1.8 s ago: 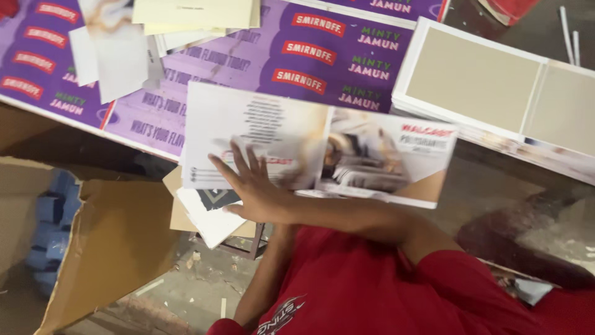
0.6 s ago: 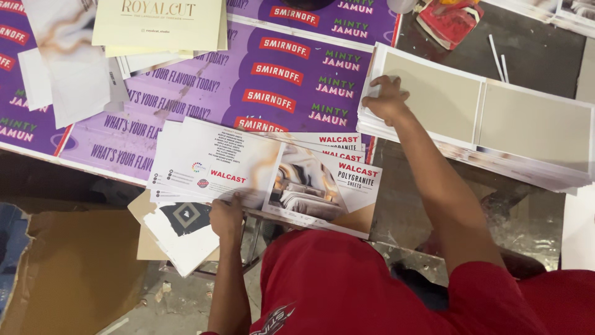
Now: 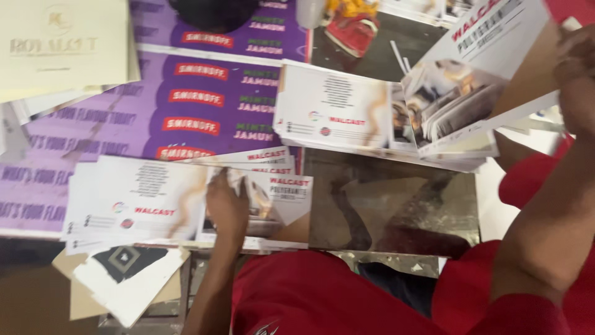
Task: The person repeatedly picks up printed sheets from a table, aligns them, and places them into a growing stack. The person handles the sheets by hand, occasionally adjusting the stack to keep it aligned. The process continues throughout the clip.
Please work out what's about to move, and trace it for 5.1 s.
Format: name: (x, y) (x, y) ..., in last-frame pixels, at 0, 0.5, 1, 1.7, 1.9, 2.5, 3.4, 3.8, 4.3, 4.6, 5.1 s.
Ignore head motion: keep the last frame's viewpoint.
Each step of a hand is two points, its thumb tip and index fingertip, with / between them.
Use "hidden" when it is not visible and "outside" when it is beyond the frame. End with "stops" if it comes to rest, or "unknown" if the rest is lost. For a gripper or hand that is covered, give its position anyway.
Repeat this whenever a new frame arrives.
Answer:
Walcast printed cover sheet: (446, 88) (466, 104) (304, 125) (195, 198) (199, 197) (199, 197) (199, 197) (199, 197) hidden hidden hidden
Walcast printed cover sheet: (381, 114) (381, 114) (381, 114) (381, 114) (381, 114) (401, 108) (391, 108) (311, 139) (196, 200) stops
Walcast printed cover sheet: hidden hidden hidden hidden hidden hidden hidden (388, 110) (388, 110) (388, 110) (368, 111)
left hand: (244, 179)/(227, 167) (391, 169)/(399, 179) (164, 185)/(162, 176) (166, 151)/(162, 137) (288, 130)/(278, 123) (308, 105)/(297, 108) (364, 106)/(362, 101) (243, 156)/(246, 145) (143, 227)/(121, 237) (258, 143)/(243, 135) (272, 111)/(254, 102)
right hand: (552, 70)/(549, 60) outside (458, 112)/(466, 94) (345, 186)/(348, 183) (425, 142)/(443, 138) (440, 143)/(466, 134) (441, 141)/(465, 130) (455, 150)/(476, 142) (448, 146)/(490, 139) (442, 151)/(491, 127) (451, 151)/(477, 146)

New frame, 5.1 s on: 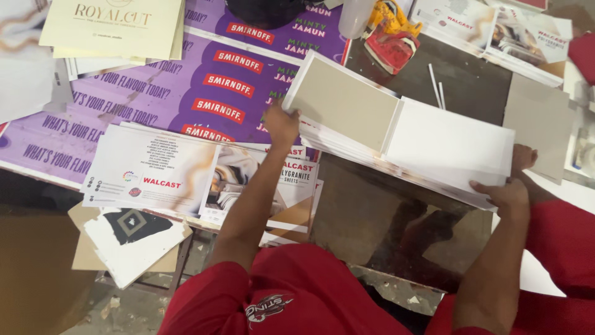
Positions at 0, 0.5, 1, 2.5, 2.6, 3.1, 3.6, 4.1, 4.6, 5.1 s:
Walcast printed cover sheet: (392, 128) (400, 146) (325, 191) (212, 187) (212, 187) (212, 187) (212, 187) (212, 187) (212, 187) hidden
Walcast printed cover sheet: hidden (407, 117) (407, 117) (421, 136) (420, 135) (443, 121) (406, 135) (432, 140) (255, 136) (216, 174)
left hand: (298, 110)/(283, 99) (263, 81)/(266, 77) (228, 162)/(228, 141) (321, 104)/(316, 100) (323, 104)/(320, 98) (303, 115)/(305, 108) (311, 122)/(302, 110) (308, 199)/(311, 178) (229, 146)/(218, 113) (195, 187)/(179, 193)
right hand: (472, 184)/(500, 185) (486, 161)/(506, 150) (447, 190)/(456, 172) (464, 181)/(493, 183) (464, 180)/(492, 183) (488, 169)/(498, 183) (456, 169)/(448, 167) (440, 169)/(438, 158) (323, 98)/(315, 60) (269, 174)/(260, 145)

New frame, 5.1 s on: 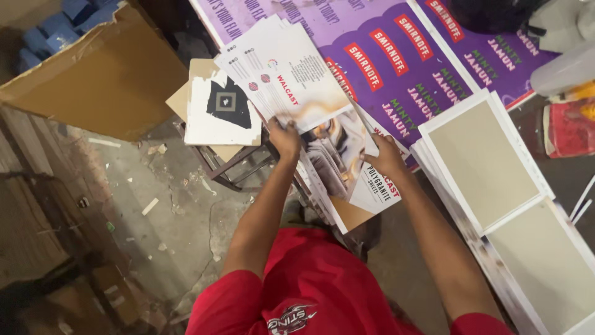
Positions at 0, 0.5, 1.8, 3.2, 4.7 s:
Walcast printed cover sheet: (321, 121) (309, 107) (308, 82) hidden hidden
Walcast printed cover sheet: (514, 212) (514, 212) (544, 241) (328, 106) (327, 121)
left hand: (291, 118)/(275, 112) (301, 118)/(283, 103) (380, 110)/(394, 94) (294, 77)/(286, 84) (444, 160)/(445, 148)
right hand: (356, 155)/(368, 127) (434, 196)/(439, 188) (574, 285)/(586, 259) unknown

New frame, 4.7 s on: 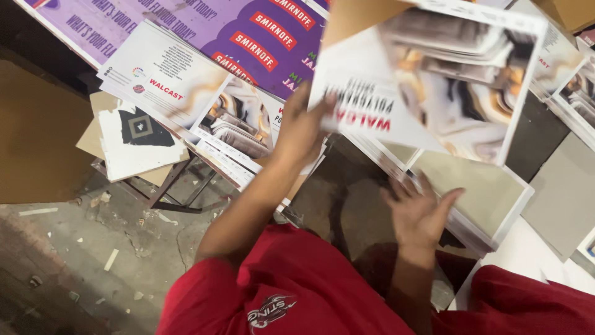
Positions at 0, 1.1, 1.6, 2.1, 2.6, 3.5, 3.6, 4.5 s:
Walcast printed cover sheet: (483, 88) (222, 99) (214, 103) stops
Walcast printed cover sheet: (428, 166) (428, 166) (428, 166) (427, 142) (429, 145) (455, 91) (460, 94) (228, 48)
left hand: (334, 104)/(333, 94) (196, 104)/(181, 106) (305, 100)/(295, 87) (335, 96)/(331, 87) (346, 86)/(331, 75) (324, 73)/(315, 59) (287, 70)/(275, 58) (290, 219)/(297, 189)
right hand: (462, 190)/(427, 173) (414, 118)/(448, 100) (464, 181)/(507, 197) (459, 182)/(503, 198) (459, 179)/(521, 203) (582, 174)/(580, 173) (563, 167)/(559, 154) (279, 44)/(282, 19)

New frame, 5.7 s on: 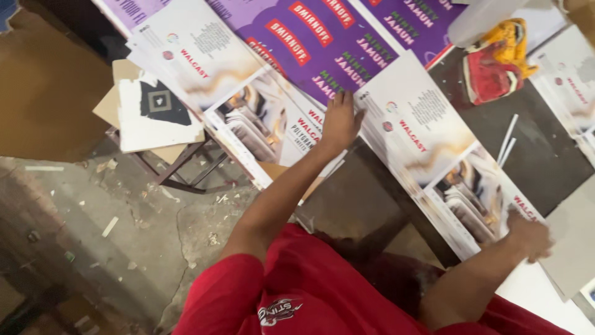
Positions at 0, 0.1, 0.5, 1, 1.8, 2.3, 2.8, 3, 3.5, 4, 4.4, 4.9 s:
Walcast printed cover sheet: (451, 166) (451, 166) (451, 166) (448, 167) (441, 157) (440, 158) (439, 158) (439, 159) (440, 159) (435, 157) stops
left hand: (362, 112)/(351, 94) (367, 102)/(357, 87) (369, 95)/(360, 86) (413, 147)/(411, 143) (353, 90)/(352, 82) (360, 83)/(356, 70) (373, 81)/(363, 60) (386, 80)/(387, 62) (412, 86)/(413, 60) (371, 94)/(347, 72) (368, 96)/(348, 78) (367, 98)/(345, 75)
right hand: (508, 201)/(536, 221) (501, 214)/(523, 234) (496, 216)/(515, 245) (500, 217)/(525, 251) (496, 212)/(522, 241) (496, 213)/(522, 239) (496, 213)/(524, 239) (495, 212)/(521, 238) (504, 209)/(524, 236) (521, 199)/(526, 227) (529, 209)/(535, 238) (552, 210)/(552, 230)

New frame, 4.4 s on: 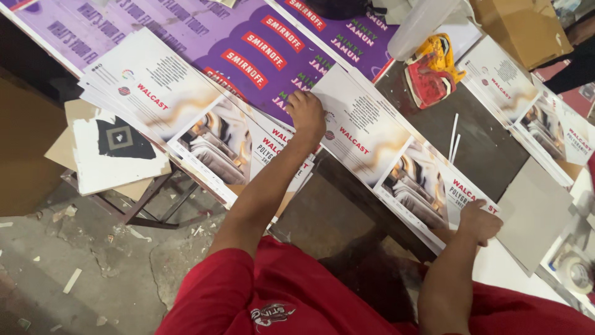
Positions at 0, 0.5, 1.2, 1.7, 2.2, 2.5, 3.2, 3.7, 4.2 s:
Walcast printed cover sheet: (392, 163) (391, 163) (407, 147) (324, 38) (239, 101) (201, 129) (201, 125) (201, 125) hidden
Walcast printed cover sheet: hidden hidden (393, 159) (393, 159) (393, 159) (393, 159) (439, 164) (322, 144) (206, 114)
Walcast printed cover sheet: hidden hidden hidden hidden hidden hidden (395, 180) (395, 180) (407, 166)
left hand: (325, 111)/(305, 96) (325, 114)/(302, 95) (389, 190)/(389, 163) (298, 61)/(296, 52) unknown
right hand: (482, 196)/(493, 222) (501, 194)/(505, 213) (412, 160)/(387, 154) (391, 160)/(390, 151) (383, 165)/(388, 153) (352, 190)/(370, 161) (480, 145)/(477, 147) (364, 115)/(369, 109) (347, 166)/(361, 122)

